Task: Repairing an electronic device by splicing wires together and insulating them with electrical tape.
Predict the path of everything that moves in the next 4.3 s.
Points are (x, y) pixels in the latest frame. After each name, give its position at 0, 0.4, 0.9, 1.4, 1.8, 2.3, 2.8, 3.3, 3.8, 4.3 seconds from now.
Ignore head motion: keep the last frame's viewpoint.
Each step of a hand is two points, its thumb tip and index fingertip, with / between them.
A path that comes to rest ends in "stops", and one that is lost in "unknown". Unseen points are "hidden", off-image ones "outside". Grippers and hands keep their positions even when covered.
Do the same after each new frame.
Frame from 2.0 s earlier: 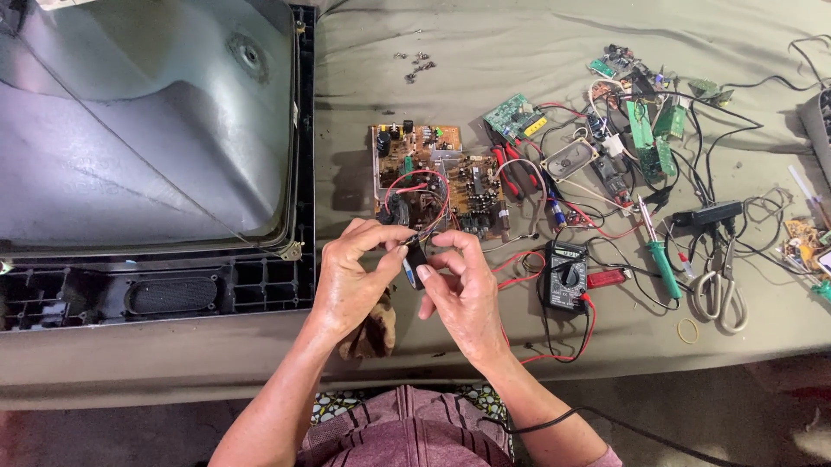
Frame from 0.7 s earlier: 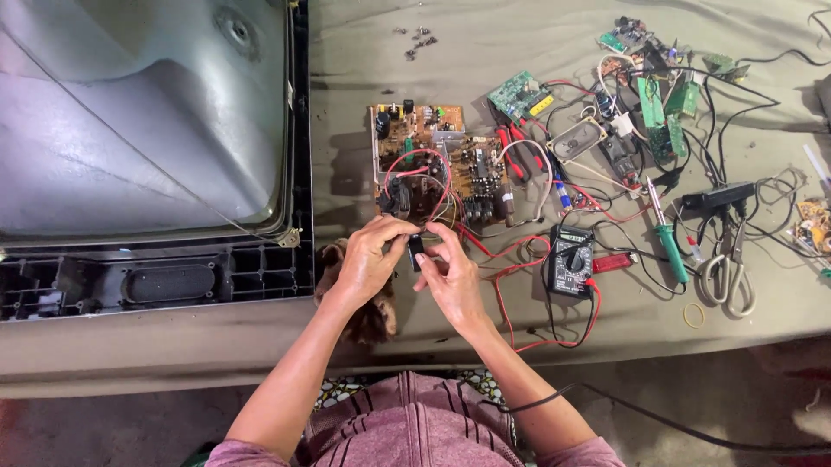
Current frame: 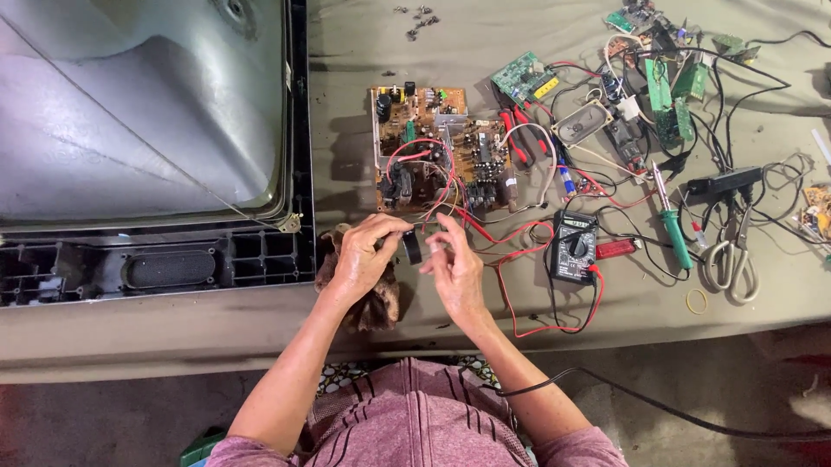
black electrical tape roll: (412, 246) (411, 253) (407, 259) (404, 250) (424, 277) (417, 264) (412, 258) stops
left hand: (399, 233)/(410, 231) (399, 240)/(412, 236) (395, 243)/(410, 239) (392, 232)/(408, 230) (412, 260)/(434, 258) (406, 250)/(420, 248) (404, 242)/(418, 240) (404, 242)/(415, 238) stops
right hand: (437, 245)/(439, 214) (452, 210)/(445, 207) (436, 204)/(433, 214) (433, 202)/(429, 202) (430, 198)/(430, 207) (433, 239)/(425, 232) (421, 244)/(424, 236) stops

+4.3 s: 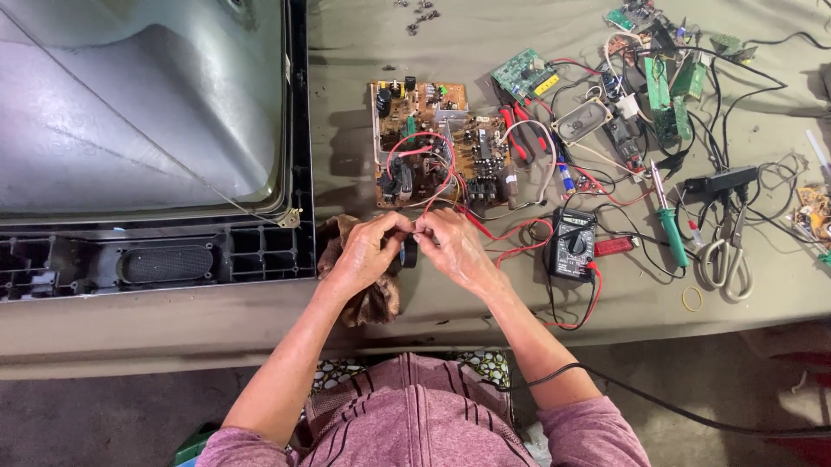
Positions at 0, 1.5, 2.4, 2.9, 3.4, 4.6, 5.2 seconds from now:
black electrical tape roll: (408, 252) (410, 250) (421, 249) (427, 250) (418, 241) (397, 235) (416, 237)
large grey-handled scissors: (727, 248) (727, 248) (727, 248) (727, 248) (723, 245) (513, 276) (487, 269)
left hand: (403, 236)/(412, 232) (404, 242)/(410, 225) (413, 244)/(414, 240) (420, 247)/(421, 244) (403, 241)/(406, 231) (389, 227)/(394, 224) (404, 230)/(408, 229)
right hand: (420, 238)/(421, 235) (415, 237)/(415, 234) (440, 240)/(436, 222) (664, 250)/(673, 239) (726, 267)/(735, 272) (528, 298)/(530, 274) (497, 293)/(500, 259)

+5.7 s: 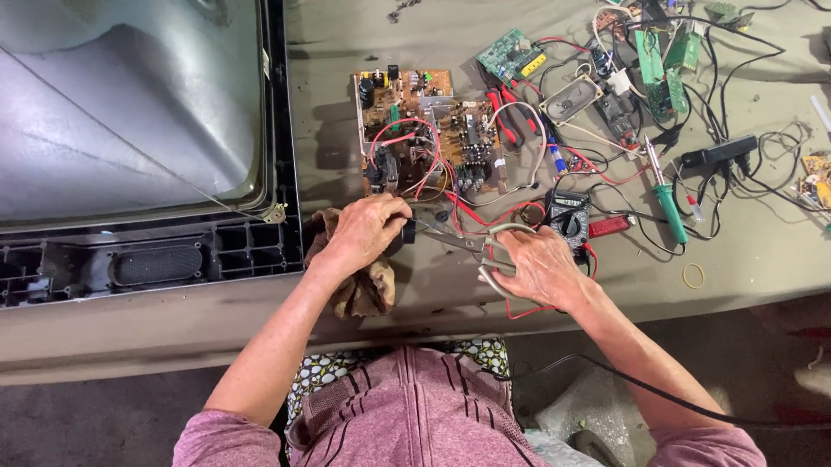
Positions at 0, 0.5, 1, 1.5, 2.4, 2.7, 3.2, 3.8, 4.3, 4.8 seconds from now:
large grey-handled scissors: (480, 249) (472, 242) (468, 238) (463, 237) (463, 235) (463, 238) (460, 238) stops
right hand: (492, 273)/(498, 239) (488, 266)/(493, 230) (482, 263)/(488, 223) (475, 257)/(485, 224) (471, 254)/(488, 230) (472, 253)/(489, 231) (470, 260)/(482, 230) (467, 256)/(487, 232) stops

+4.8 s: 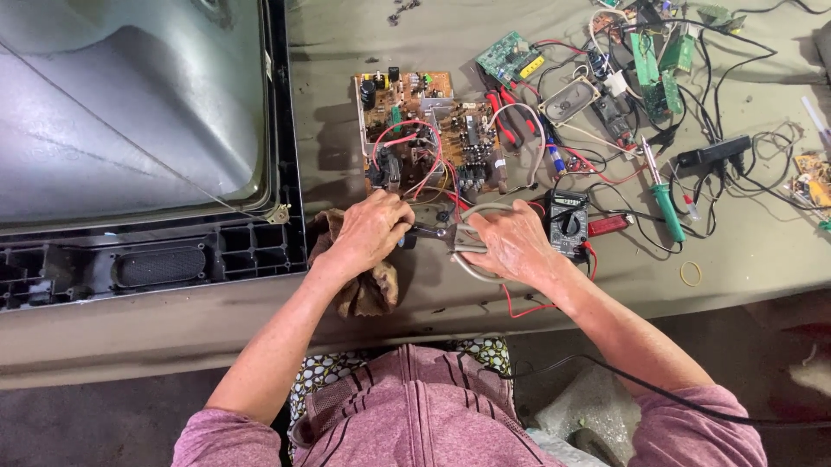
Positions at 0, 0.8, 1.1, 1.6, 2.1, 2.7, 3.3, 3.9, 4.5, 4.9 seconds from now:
large grey-handled scissors: (456, 236) (464, 239) (482, 249) (487, 244) (501, 242) stops
left hand: (406, 225)/(402, 226) (407, 222)/(403, 222) (401, 218)/(400, 215) (403, 226)/(406, 219) (408, 231)/(415, 221) (408, 227)/(414, 220) (410, 225)/(415, 216) (411, 226)/(415, 216) (402, 232)/(412, 228) (404, 235)/(412, 232)
right hand: (464, 254)/(482, 230) (477, 257)/(489, 229) (493, 274)/(500, 237) (496, 264)/(509, 236) (430, 234)/(424, 212) (425, 226)/(421, 220) (425, 225)/(416, 217) (416, 225)/(413, 219) stops

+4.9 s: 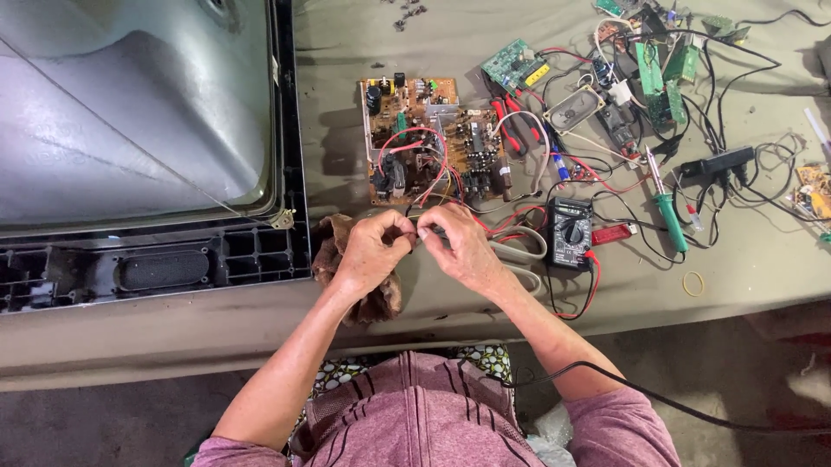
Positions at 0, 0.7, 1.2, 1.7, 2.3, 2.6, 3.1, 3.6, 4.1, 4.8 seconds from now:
black electrical tape roll: hidden hidden hidden hidden hidden (415, 230) (410, 234) (430, 270) (627, 236) (635, 239)
left hand: (407, 241)/(415, 239) (405, 236)/(417, 226) (413, 235)/(415, 228) (415, 234)/(412, 233) (415, 234)/(411, 233) (412, 236)/(406, 235) (396, 242)/(392, 242) (392, 239)/(390, 241) (404, 256)/(403, 252) (399, 244)/(398, 244)
right hand: (421, 229)/(418, 224) (418, 230)/(419, 226) (419, 229)/(420, 226) (421, 232)/(419, 224) (419, 230)/(419, 223) (426, 229)/(427, 220) (421, 252)/(418, 242) (441, 274)/(435, 278) (617, 246)/(623, 246) (531, 245)/(530, 226)

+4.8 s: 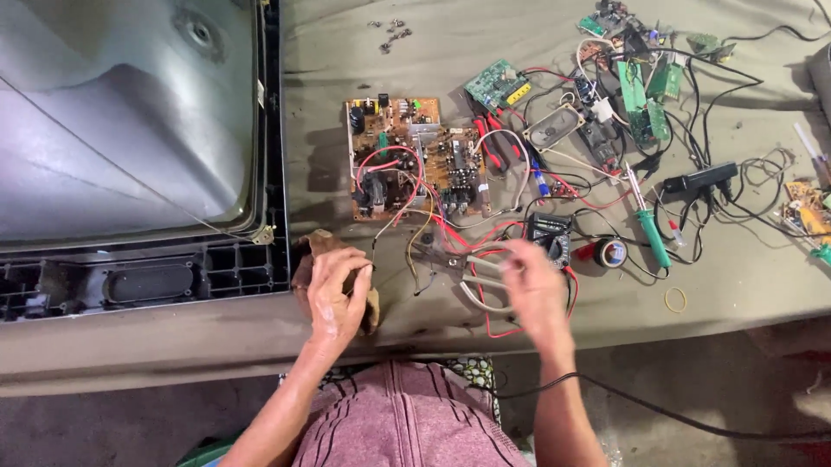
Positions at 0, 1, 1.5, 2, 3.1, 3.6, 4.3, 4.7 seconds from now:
thin coloured circuit board wires: (403, 239) (395, 249) (403, 242) (400, 198) (399, 232) (398, 239) (389, 240) (391, 240)
left hand: (369, 265)/(368, 265) (383, 267)/(387, 256) (399, 264)/(401, 249) (391, 206)/(393, 194) (397, 254)/(400, 249) (400, 262)/(407, 268) (399, 273)/(402, 270) (396, 272)/(398, 271)
right hand: (506, 265)/(505, 246) (410, 258)/(406, 239) (420, 255)/(413, 246) (416, 198)/(407, 189) (420, 257)/(411, 253) (417, 264)/(413, 261) (408, 271)/(401, 268) (409, 269)/(400, 269)

